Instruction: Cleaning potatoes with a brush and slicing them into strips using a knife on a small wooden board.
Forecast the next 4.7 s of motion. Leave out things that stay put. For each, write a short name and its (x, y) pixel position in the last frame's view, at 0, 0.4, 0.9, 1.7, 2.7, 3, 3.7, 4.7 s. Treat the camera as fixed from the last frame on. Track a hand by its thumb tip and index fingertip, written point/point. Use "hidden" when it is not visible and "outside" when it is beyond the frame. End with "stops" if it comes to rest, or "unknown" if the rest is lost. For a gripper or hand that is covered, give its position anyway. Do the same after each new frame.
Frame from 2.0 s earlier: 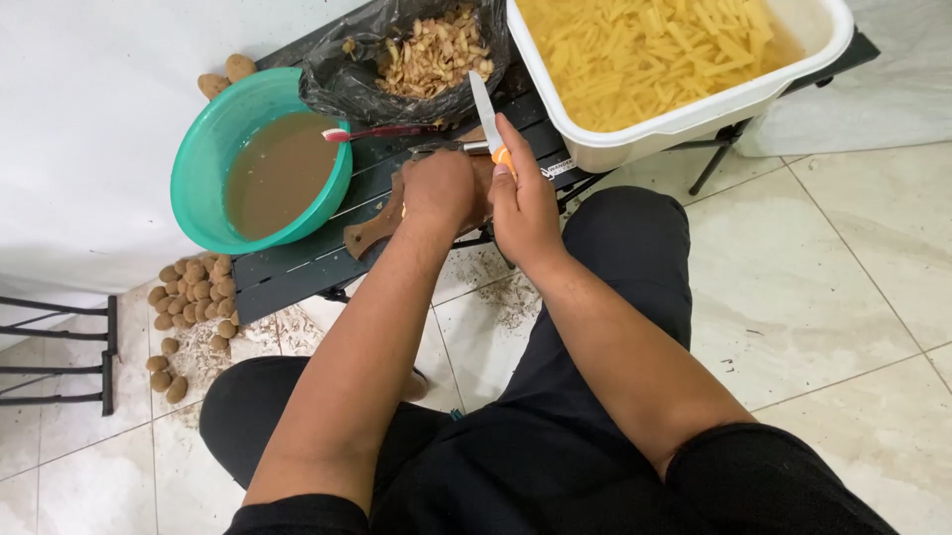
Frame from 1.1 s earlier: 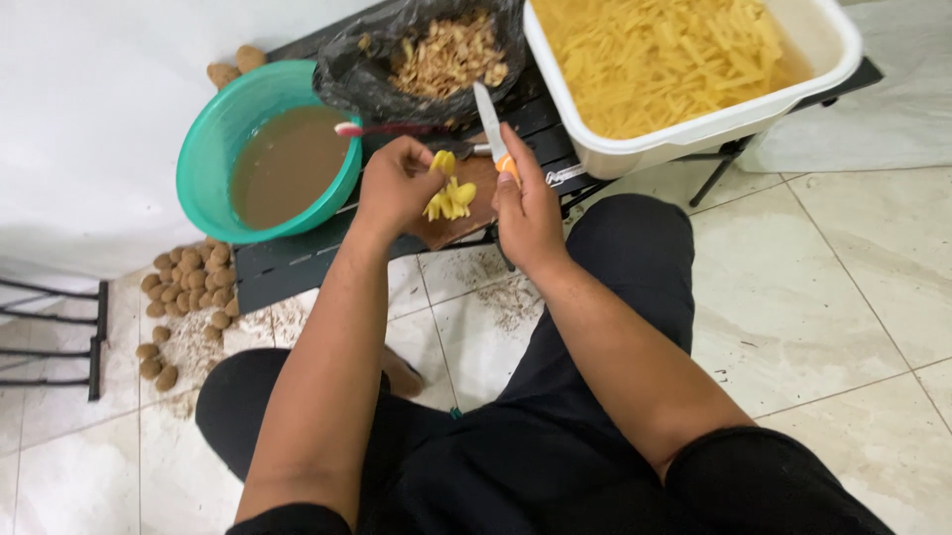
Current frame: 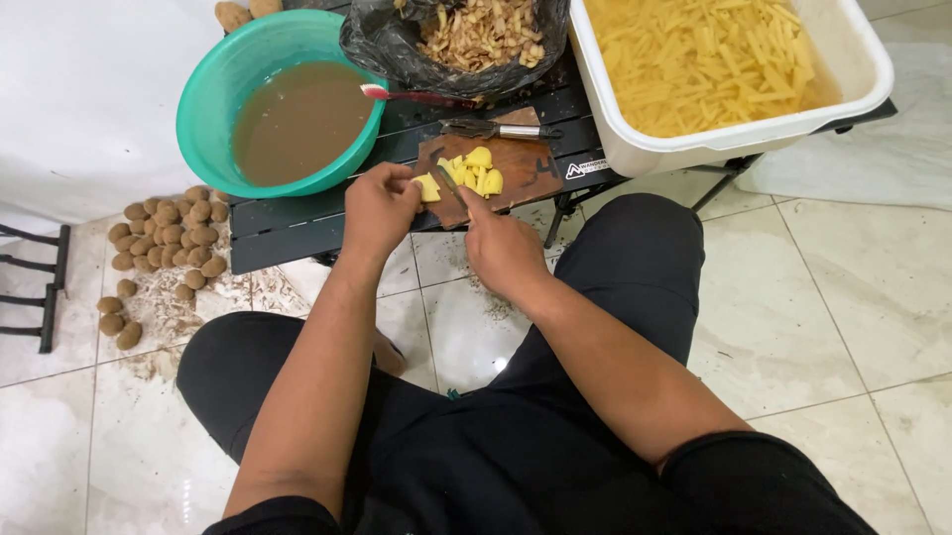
knife with orange handle: (457, 192) (452, 200) (457, 193) (445, 204) (441, 206) (435, 200) stops
left hand: (414, 190)/(413, 177) (429, 212)/(420, 188) (428, 206)/(420, 184) (427, 200)/(423, 181) stops
right hand: (474, 229)/(464, 187) (470, 243)/(456, 198) (475, 234)/(464, 190) (469, 245)/(452, 204) (463, 249)/(446, 206) (453, 240)/(441, 197) stops

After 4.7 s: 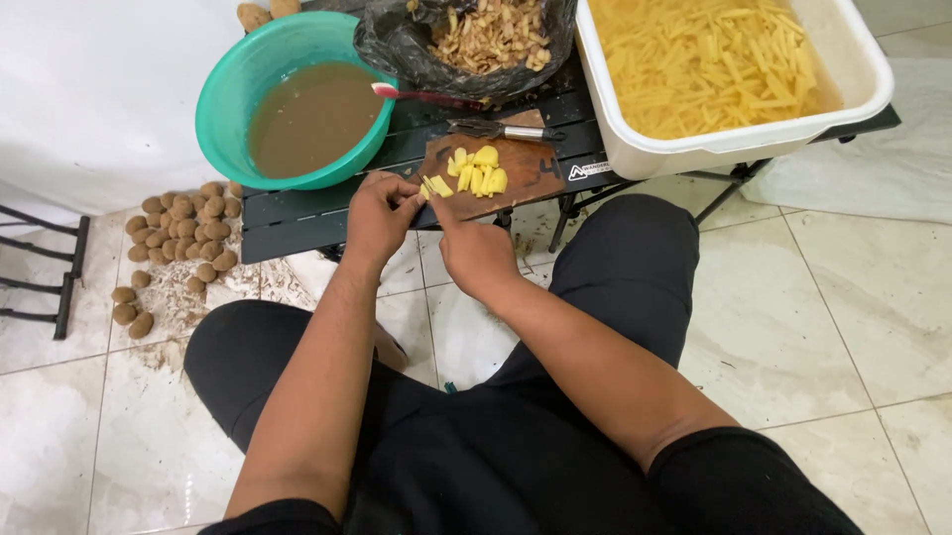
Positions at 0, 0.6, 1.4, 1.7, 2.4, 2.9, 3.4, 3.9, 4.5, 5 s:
knife with orange handle: (431, 193) (446, 182) (554, 108) (552, 117) (460, 204) (452, 193) (449, 193) (471, 196) (446, 195) (450, 192)
yellow potato slice: hidden hidden hidden hidden (400, 184) (417, 177) (430, 183) stops
left hand: (423, 194)/(419, 186) (436, 190)/(431, 180) (505, 163)/(499, 140) (505, 165)/(501, 138) (411, 194)/(394, 172) (417, 186)/(407, 168) (428, 192)/(427, 174) stops
right hand: (448, 233)/(439, 192) (464, 219)/(451, 176) (551, 153)/(562, 102) (554, 150)/(564, 101) (467, 226)/(454, 180) (469, 224)/(458, 185) (469, 235)/(453, 194) (483, 234)/(473, 191) (466, 239)/(453, 197) (467, 234)/(456, 190)

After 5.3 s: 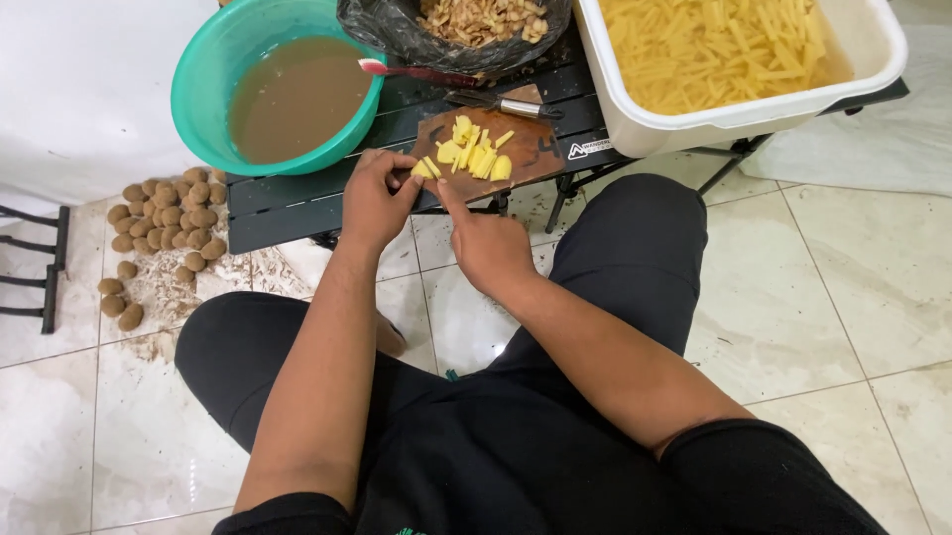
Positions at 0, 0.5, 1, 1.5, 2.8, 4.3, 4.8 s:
knife with orange handle: (437, 181) (434, 178) (433, 181) (426, 177) (483, 144) (501, 135) (491, 145)
left hand: (418, 179)/(416, 162) (416, 177)/(414, 162) (417, 177)/(413, 164) (415, 176)/(411, 163) (473, 172)/(471, 161) (440, 139)/(445, 132) (423, 184)/(415, 148)
right hand: (460, 224)/(444, 180) (454, 216)/(440, 173) (456, 224)/(440, 181) (447, 218)/(433, 177) (498, 165)/(491, 139) (513, 156)/(503, 132) (506, 163)/(493, 142)

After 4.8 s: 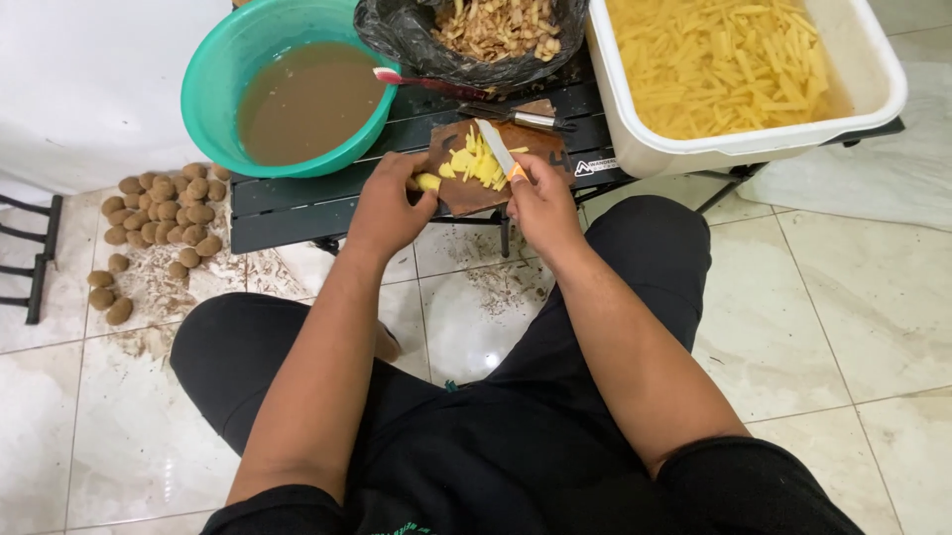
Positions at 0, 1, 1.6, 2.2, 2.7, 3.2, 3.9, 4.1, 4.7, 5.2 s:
knife with orange handle: (503, 158) (439, 187) (442, 187) (445, 180) (437, 185) (438, 188) (436, 189) (435, 190) (533, 128) (518, 125)
left hand: (433, 193)/(427, 157) (428, 183)/(427, 171) (430, 182)/(427, 174) (425, 185)/(421, 175) (423, 183)/(422, 173) (423, 183)/(422, 175) (421, 181)/(423, 174) (421, 183)/(422, 177) (435, 189)/(418, 162) (410, 210)/(404, 184)
right hand: (517, 176)/(504, 155) (455, 236)/(444, 189) (462, 235)/(451, 188) (463, 228)/(453, 179) (453, 233)/(444, 187) (455, 238)/(444, 189) (454, 237)/(442, 189) (450, 232)/(439, 186) (542, 165)/(539, 150) (541, 149)/(535, 125)

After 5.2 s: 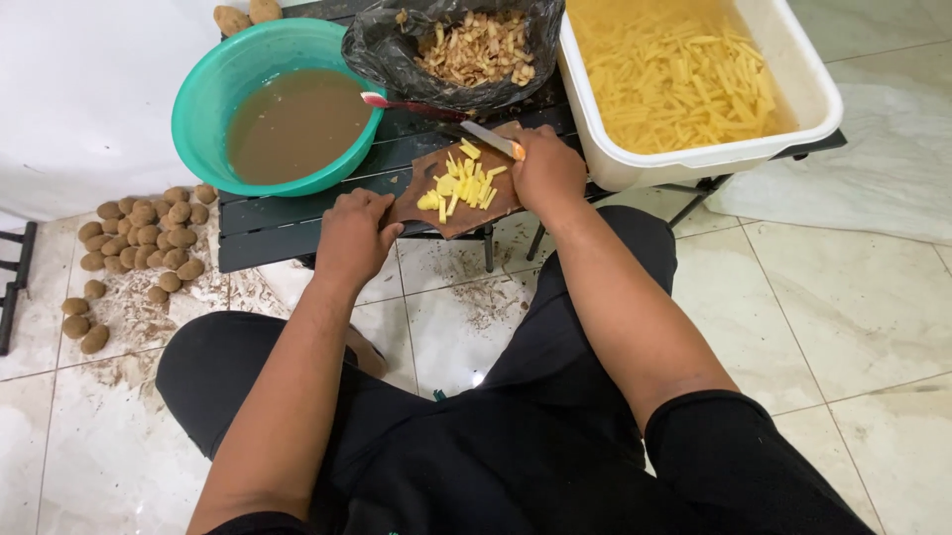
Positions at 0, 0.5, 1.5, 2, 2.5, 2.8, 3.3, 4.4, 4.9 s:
knife with orange handle: (498, 143) (513, 168) (620, 116) (695, 89) (787, 84) (736, 79) (736, 133) (530, 167) (757, 96)
small wooden cutting board: (463, 187) (459, 190) (547, 47) (618, 58) (623, 75) (614, 69) (615, 64) (464, 186) (454, 188)
metal peeler: (494, 140) (514, 135) (569, 121) (632, 92) (729, 82) (672, 71) (668, 113) (482, 164) (492, 157)
pile of cut potato strips: (461, 183) (463, 189) (557, 33) (646, 40) hidden hidden hidden hidden hidden
left hand: (398, 224)/(391, 200) (404, 236)/(389, 217) (482, 98)/(445, 102) (566, 92)/(522, 93) (568, 106)/(540, 76) (565, 113)/(539, 77) (560, 110)/(532, 81) (403, 223)/(389, 187) (411, 217)/(388, 181)
right hand: (521, 164)/(514, 142) (528, 192)/(531, 181) (618, 157)/(594, 131) (680, 122)/(667, 104) (766, 106)/(763, 84) (717, 105)/(707, 85) (714, 162)/(707, 139) (509, 172)/(497, 141) (757, 108)/(773, 96)

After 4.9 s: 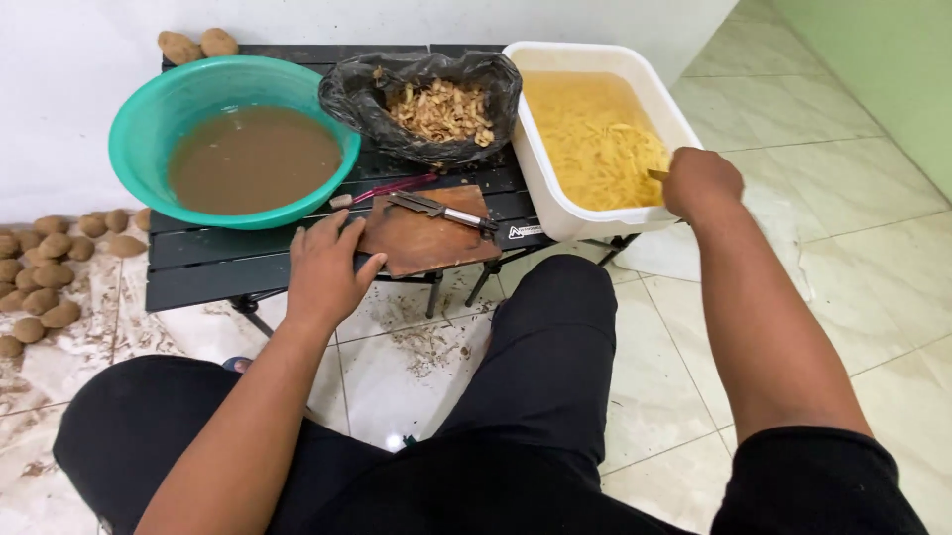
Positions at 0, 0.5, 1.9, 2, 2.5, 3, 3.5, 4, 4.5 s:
knife with orange handle: (665, 177) (634, 150) (454, 204) stops
red toothbrush: (385, 189) (385, 189) hidden hidden hidden hidden (375, 148) (364, 156) (369, 139)
whole brown potato: (217, 43) (217, 43) (217, 43) (217, 43) (217, 43) (227, 52) (204, 59) (225, 163) (230, 164)
left hand: (383, 258)/(360, 222) (379, 204)/(384, 195) (190, 33)/(183, 20) (174, 39)/(167, 45) (237, 47)/(225, 58) (219, 32)/(225, 36) (227, 73)/(195, 25) (248, 175)/(213, 128) (242, 181)/(211, 124)
right hand: (670, 186)/(679, 178) (649, 153)/(639, 150) (383, 181)/(379, 179) (380, 174)/(376, 174) (384, 177)/(376, 178) (401, 173)/(386, 175) (392, 168)/(397, 177) (383, 176)/(383, 174) (406, 164)/(400, 165)

